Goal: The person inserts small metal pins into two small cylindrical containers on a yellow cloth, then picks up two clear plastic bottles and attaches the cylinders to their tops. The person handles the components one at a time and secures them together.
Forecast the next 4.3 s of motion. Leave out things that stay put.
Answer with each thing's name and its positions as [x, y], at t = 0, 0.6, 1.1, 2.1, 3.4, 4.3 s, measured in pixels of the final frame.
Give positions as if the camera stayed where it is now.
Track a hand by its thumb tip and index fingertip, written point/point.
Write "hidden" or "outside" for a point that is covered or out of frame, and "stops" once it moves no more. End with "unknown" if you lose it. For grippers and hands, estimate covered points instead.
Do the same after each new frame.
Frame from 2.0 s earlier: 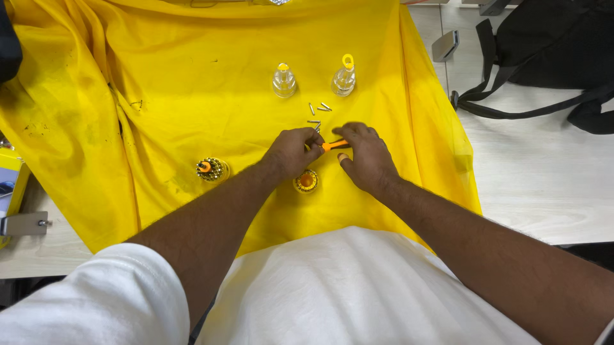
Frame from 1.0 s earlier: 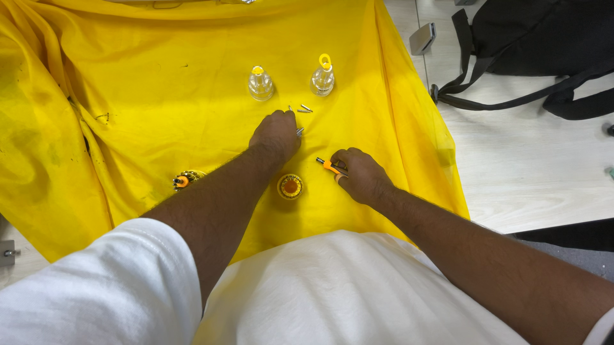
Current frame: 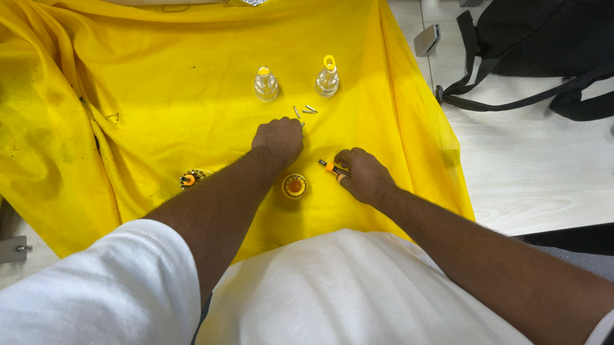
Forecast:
small metal bit: hidden [272, 151] [286, 142] [305, 158] hidden hidden
left hand: [296, 137]/[291, 133] [270, 155]/[262, 152] [285, 146]/[281, 145] [302, 159]/[291, 148] [295, 166]/[293, 157] [298, 160]/[293, 157]
right hand: [339, 180]/[338, 162] [334, 172]/[337, 158] [320, 155]/[320, 148] [310, 162]/[310, 155] [326, 157]/[325, 150] [325, 156]/[325, 148]

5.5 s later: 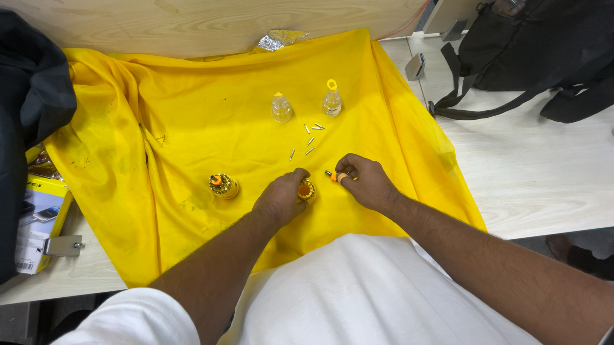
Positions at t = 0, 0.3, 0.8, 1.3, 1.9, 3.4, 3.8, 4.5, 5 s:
yellow cylindrical bit holder with hollow orange center: [305, 191] [303, 193] [305, 183] [306, 178] [304, 150] [306, 166] [308, 189] [308, 199] [308, 199]
left hand: [303, 206]/[305, 177] [306, 206]/[303, 182] [312, 198]/[308, 170] [313, 197]/[306, 167] [315, 169]/[303, 132] [316, 182]/[304, 153] [310, 205]/[307, 181] [289, 170]/[290, 159] [279, 183]/[291, 170]
right hand: [340, 179]/[342, 172] [340, 179]/[342, 173] [331, 174]/[334, 168] [321, 165]/[321, 160] [323, 131]/[324, 122] [333, 151]/[330, 140] [339, 182]/[337, 173] stops

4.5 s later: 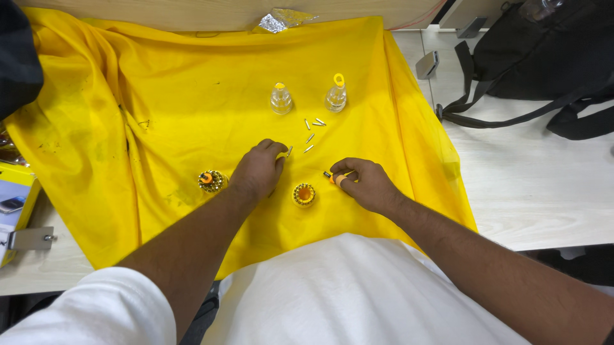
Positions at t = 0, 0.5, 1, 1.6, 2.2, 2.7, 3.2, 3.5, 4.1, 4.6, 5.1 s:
yellow cylindrical bit holder with hollow orange center: [304, 196] [304, 196] [304, 196] [304, 196] [304, 196] [304, 194] [302, 193] [306, 187] [307, 177] [306, 166] [308, 166]
small metal bit: [290, 150] [298, 153] [305, 156] [331, 166] [341, 178] [336, 181] [336, 185] [336, 174] [328, 151] [320, 151] hidden
left hand: [284, 161]/[285, 150] [272, 175]/[284, 161] [297, 159]/[297, 155] [322, 184]/[311, 158] [307, 182]/[306, 179] [304, 212]/[304, 177] [307, 208]/[298, 181] [311, 201]/[300, 172] [314, 193]/[305, 163] [316, 180]/[307, 149] [318, 181]/[309, 149]
right hand: [337, 179]/[335, 172] [339, 177]/[335, 170] [339, 173]/[335, 161] [339, 165]/[336, 163] [347, 177]/[344, 174] [343, 178]/[339, 174] [343, 180]/[338, 176] [339, 167]/[334, 163] [336, 149]/[332, 142] [331, 142]/[327, 132] [326, 152]/[323, 143]

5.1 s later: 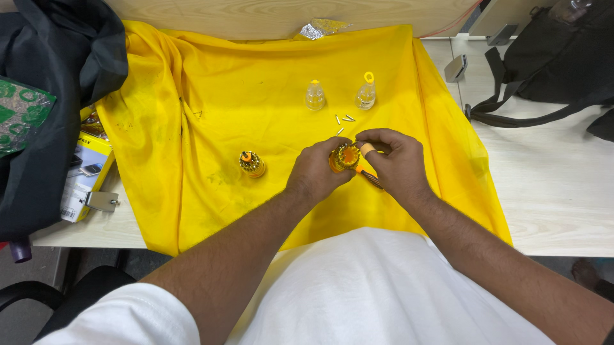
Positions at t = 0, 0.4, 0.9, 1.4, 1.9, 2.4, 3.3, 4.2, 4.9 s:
yellow cylindrical bit holder with hollow orange center: [345, 157] [346, 159] [346, 160] [347, 160] [332, 180] [339, 184] [339, 184] [339, 184] [333, 182]
small metal bit: [346, 142] [346, 142] [346, 142] [346, 142] [346, 142] [346, 142] hidden [365, 150] hidden
left hand: [353, 175]/[347, 144] [355, 175]/[347, 145] [355, 179]/[349, 146] [356, 177]/[348, 148] [337, 195]/[329, 169] [352, 192]/[335, 166] [325, 169]/[338, 162] [360, 155]/[357, 145] [331, 200]/[334, 171]
right hand: [364, 148]/[361, 139] [365, 151]/[362, 142] [363, 153]/[357, 143] [362, 154]/[364, 135] [377, 179]/[379, 166] [373, 188]/[373, 179] [371, 188]/[370, 181] [368, 163]/[368, 153] [365, 171]/[366, 162]

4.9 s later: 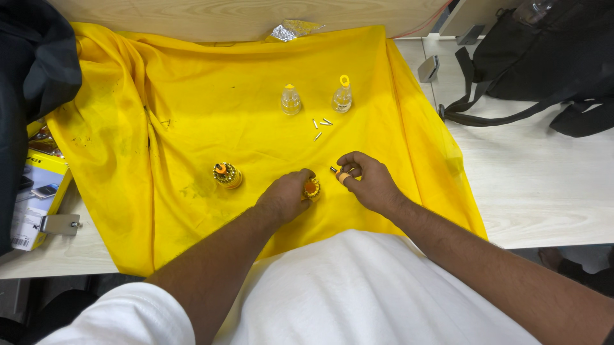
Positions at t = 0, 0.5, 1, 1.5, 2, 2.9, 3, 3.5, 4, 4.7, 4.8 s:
yellow cylindrical bit holder with hollow orange center: [311, 189] [311, 168] [318, 162] [320, 165] [320, 166] [311, 176] [309, 180] [314, 192] stops
left hand: [310, 205]/[311, 176] [319, 182]/[311, 156] [325, 178]/[319, 148] [328, 179]/[321, 149] [327, 180]/[322, 151] [317, 191]/[310, 166] [315, 195]/[308, 170] [311, 217]/[308, 174] [306, 168]/[323, 149] [305, 173]/[324, 157] [299, 177]/[315, 165]
right hand: [341, 176]/[342, 166] [343, 154]/[340, 149] [337, 148]/[334, 140] [335, 153]/[331, 144] [334, 155]/[329, 146] [349, 165]/[346, 151] [351, 169]/[350, 155] [355, 176]/[353, 163] stops

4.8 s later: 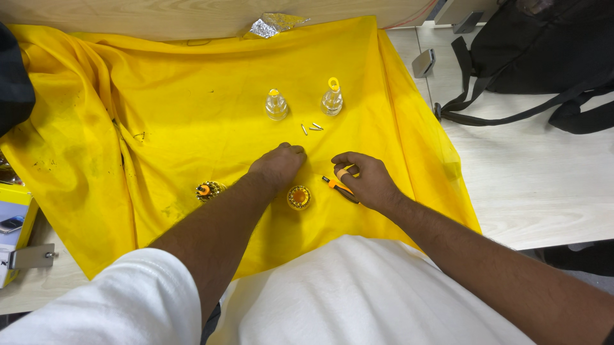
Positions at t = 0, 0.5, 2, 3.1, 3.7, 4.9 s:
yellow cylindrical bit holder with hollow orange center: [298, 197] [298, 197] [298, 197] [305, 167] [309, 171] [305, 194]
left hand: [283, 176]/[299, 162] [273, 178]/[279, 162] [303, 205]/[292, 167] [314, 181]/[304, 150] [314, 183]/[309, 154] [290, 189]/[294, 161]
right hand: [338, 172]/[336, 162] [336, 172]/[334, 162] [335, 172]/[334, 166] [324, 153]/[320, 144] [321, 161]/[313, 150] [335, 177]/[334, 165]

